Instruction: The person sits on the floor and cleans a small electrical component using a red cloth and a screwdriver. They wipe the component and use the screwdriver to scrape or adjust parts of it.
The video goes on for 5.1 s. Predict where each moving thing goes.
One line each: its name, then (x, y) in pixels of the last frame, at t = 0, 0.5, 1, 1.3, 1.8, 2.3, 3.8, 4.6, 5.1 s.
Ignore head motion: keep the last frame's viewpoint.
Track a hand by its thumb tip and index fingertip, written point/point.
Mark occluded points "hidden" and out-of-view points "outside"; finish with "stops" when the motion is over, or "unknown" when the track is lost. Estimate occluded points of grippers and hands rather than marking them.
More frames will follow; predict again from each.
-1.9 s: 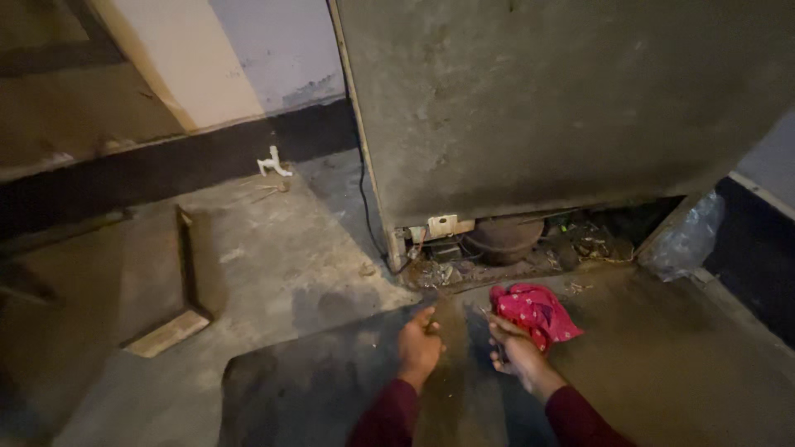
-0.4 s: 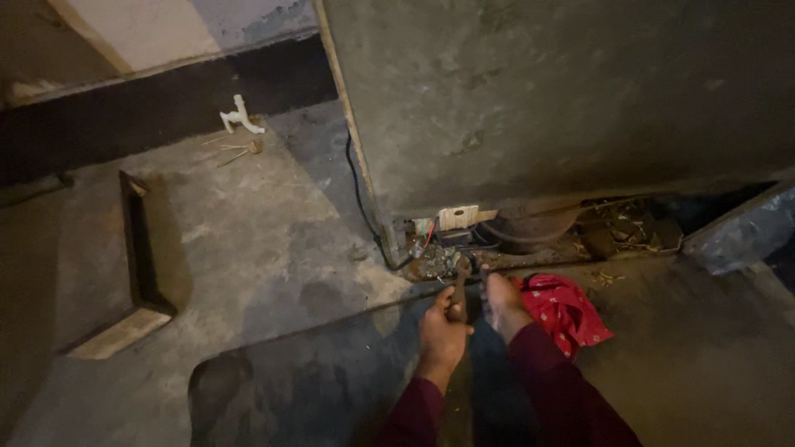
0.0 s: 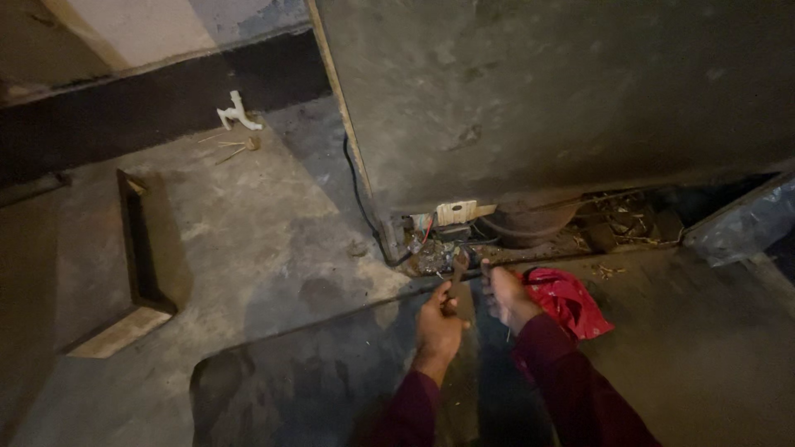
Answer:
silver wrench: (489, 281) (490, 269) (520, 275) (525, 301) (527, 353) (514, 348) (508, 307) (494, 271) (489, 263)
dark rusty wrench: (455, 281) (454, 277) (457, 276) (455, 288) (478, 321) (462, 309) (464, 306) (456, 281) (459, 277)
left hand: (457, 311)/(451, 282) (455, 308)/(449, 281) (458, 303)/(452, 282) (457, 307)/(453, 283) (473, 349)/(467, 318) (463, 328)/(456, 298) (466, 319)/(454, 300) (465, 298)/(451, 273) (468, 294)/(451, 269)
right hand: (486, 262)/(487, 282) (488, 259)/(492, 278) (534, 278)/(533, 297) (531, 295)/(523, 315) (537, 356)/(525, 379) (520, 327)/(501, 347) (512, 323)/(496, 322) (503, 282)/(502, 279) (494, 273)/(490, 276)

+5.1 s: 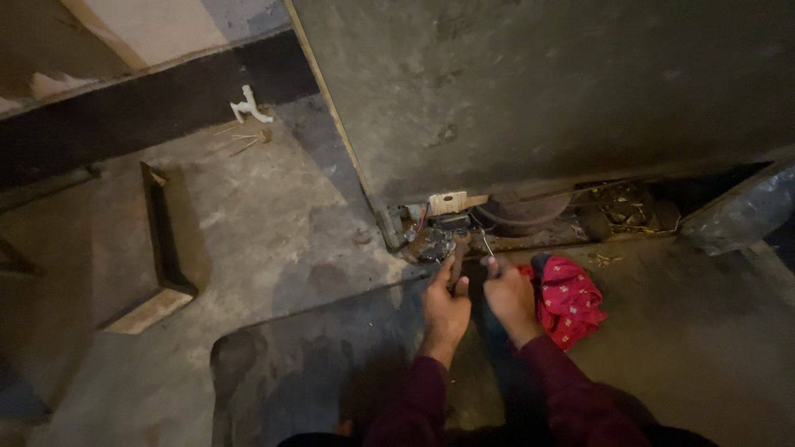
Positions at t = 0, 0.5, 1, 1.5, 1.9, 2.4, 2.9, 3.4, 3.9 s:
silver wrench: (488, 251) (494, 261) (494, 262) (479, 268) (478, 264) (487, 260) (489, 262) (486, 288) (494, 310)
dark rusty wrench: (457, 263) (459, 269) (458, 267) (457, 264) (456, 263) (459, 264) (461, 262) (478, 297) (497, 336)
left hand: (465, 279)/(450, 256) (464, 290)/(450, 269) (461, 289)/(452, 268) (460, 286)/(452, 272) (458, 290)/(452, 270) (463, 280)/(454, 263) (466, 279)/(457, 262) (482, 308)/(472, 288) (484, 355)/(487, 326)
right hand: (492, 260)/(489, 263) (494, 268)/(495, 269) (498, 258)/(488, 270) (485, 262)/(476, 268) (486, 262)/(477, 269) (488, 254)/(489, 272) (494, 257)/(489, 274) (487, 300)/(480, 304) (504, 335)/(502, 323)

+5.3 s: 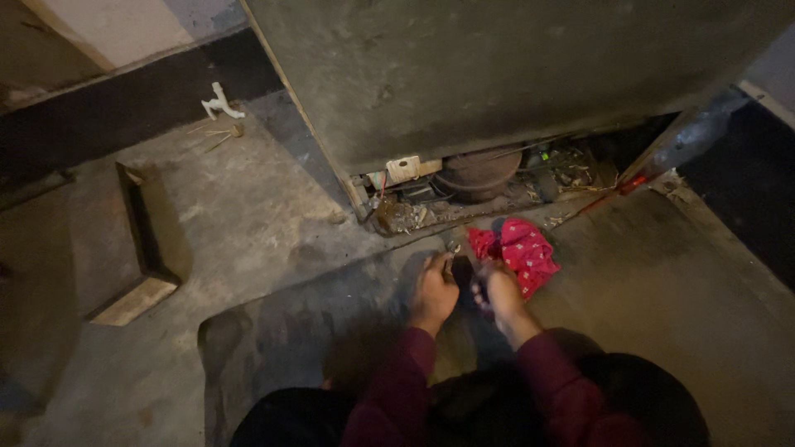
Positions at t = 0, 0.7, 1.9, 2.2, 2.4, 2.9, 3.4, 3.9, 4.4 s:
silver wrench: (450, 257) (445, 242) hidden hidden hidden (448, 252) (446, 254) (445, 257) (425, 256)
dark rusty wrench: (473, 261) (452, 226) (448, 222) (451, 224) (447, 219) (460, 213) (450, 217) (446, 215) (454, 227)
left hand: (445, 271)/(447, 255) (446, 265)/(439, 228) (443, 258)/(442, 233) (443, 261)/(439, 234) (449, 263)/(441, 240) (446, 268)/(447, 243) (448, 266)/(446, 238) (449, 295)/(441, 265) (433, 273)/(430, 266)
right hand: (484, 269)/(478, 271) (462, 237)/(464, 248) (454, 229)/(453, 239) (455, 223)/(472, 246) (448, 226)/(460, 232) (466, 224)/(468, 215) (455, 239)/(459, 231) (449, 214)/(452, 220) (468, 242)/(463, 248)

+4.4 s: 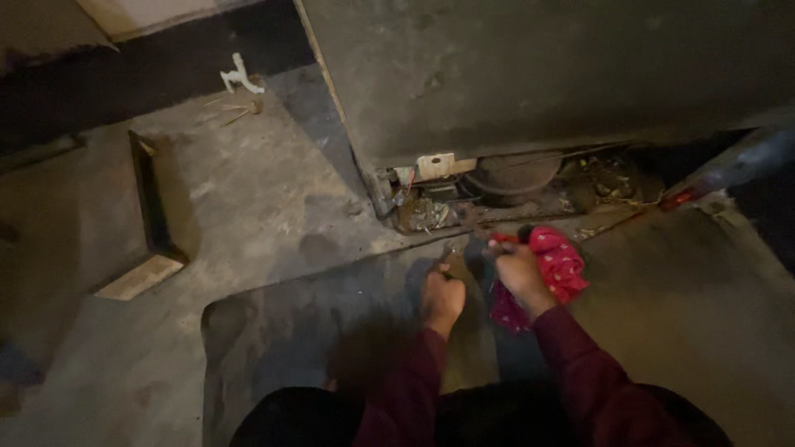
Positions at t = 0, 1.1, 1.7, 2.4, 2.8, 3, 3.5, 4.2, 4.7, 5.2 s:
red patterned cloth: (553, 268) (563, 262) (548, 314) (543, 280) (542, 275) (550, 279) (509, 329) (510, 422) stops
silver wrench: (445, 257) (462, 270) stops
dark rusty wrench: (478, 230) hidden (474, 264) (474, 264) (474, 264) (474, 264) (474, 264) hidden hidden hidden
red screwdriver: (658, 207) (658, 207) (658, 207) (655, 199) (648, 200) (625, 219) (531, 293) (467, 289) (479, 277) (481, 266)
left hand: (452, 276)/(449, 267) (511, 302)/(519, 269) (526, 313)/(522, 285) (507, 298)/(503, 274) (505, 301)/(500, 276) (510, 303)/(505, 276) (537, 320)/(540, 299) (469, 271)/(479, 277) (472, 262)/(484, 268) (475, 266)/(475, 259)
right hand: (491, 246)/(485, 251) (516, 279)/(520, 258) (539, 296)/(538, 292) (594, 239)/(596, 246) (590, 235)/(587, 229) (567, 242)/(564, 228) (534, 233)/(546, 218) (467, 316)/(453, 315) (487, 294)/(478, 305) (486, 276)/(478, 283)

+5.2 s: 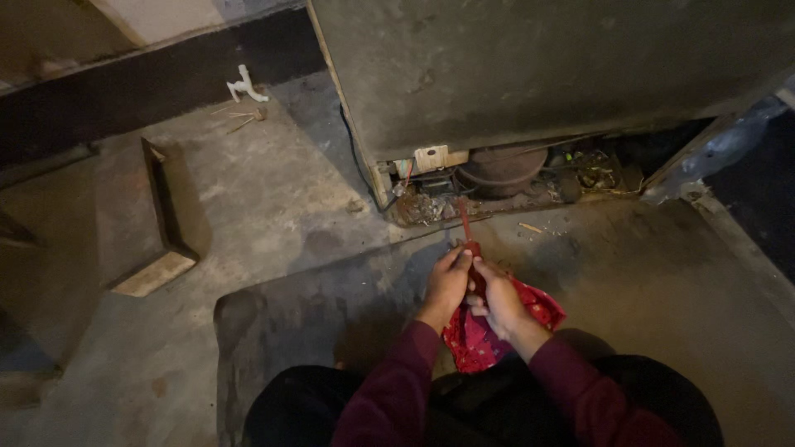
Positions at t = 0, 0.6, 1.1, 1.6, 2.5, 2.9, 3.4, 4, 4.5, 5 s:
left hand: (467, 253)/(467, 247) (464, 252)/(473, 255) (459, 253)/(463, 253) (451, 251)/(464, 259) (439, 253)/(459, 261) (444, 253)/(462, 259) (457, 250)/(464, 247) (480, 277)/(468, 272) (453, 276)/(471, 278) (461, 283)/(469, 276)
right hand: (478, 260)/(470, 267) (475, 255)/(468, 265) (467, 255)/(475, 270) (486, 246)/(466, 258) (469, 239)/(460, 261) (475, 238)/(465, 255) (462, 239)/(450, 255) (475, 241)/(460, 250) (470, 246)/(450, 268) (472, 238)/(457, 258)

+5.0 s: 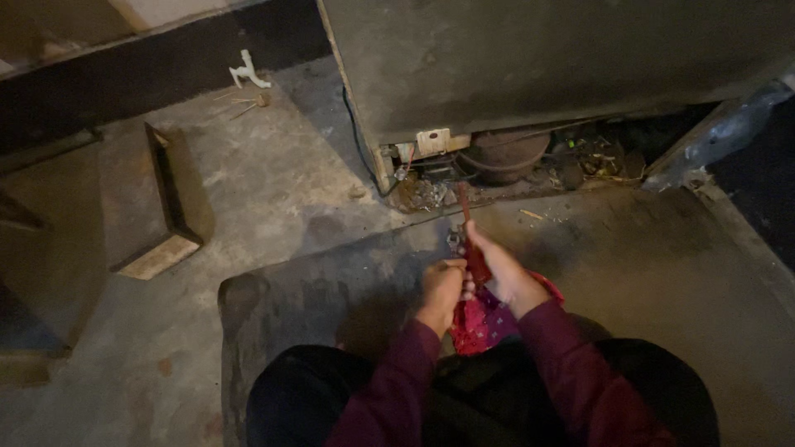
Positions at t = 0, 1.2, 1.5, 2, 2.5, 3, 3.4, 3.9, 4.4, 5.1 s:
left hand: (462, 269)/(470, 262) (490, 278)/(476, 278) (475, 272)/(475, 273) (471, 267)/(472, 270) (473, 266)/(471, 270) (476, 266)/(473, 267) (479, 269)/(467, 265) (477, 267)/(476, 268) (467, 272)/(478, 267) (472, 263)/(484, 271)

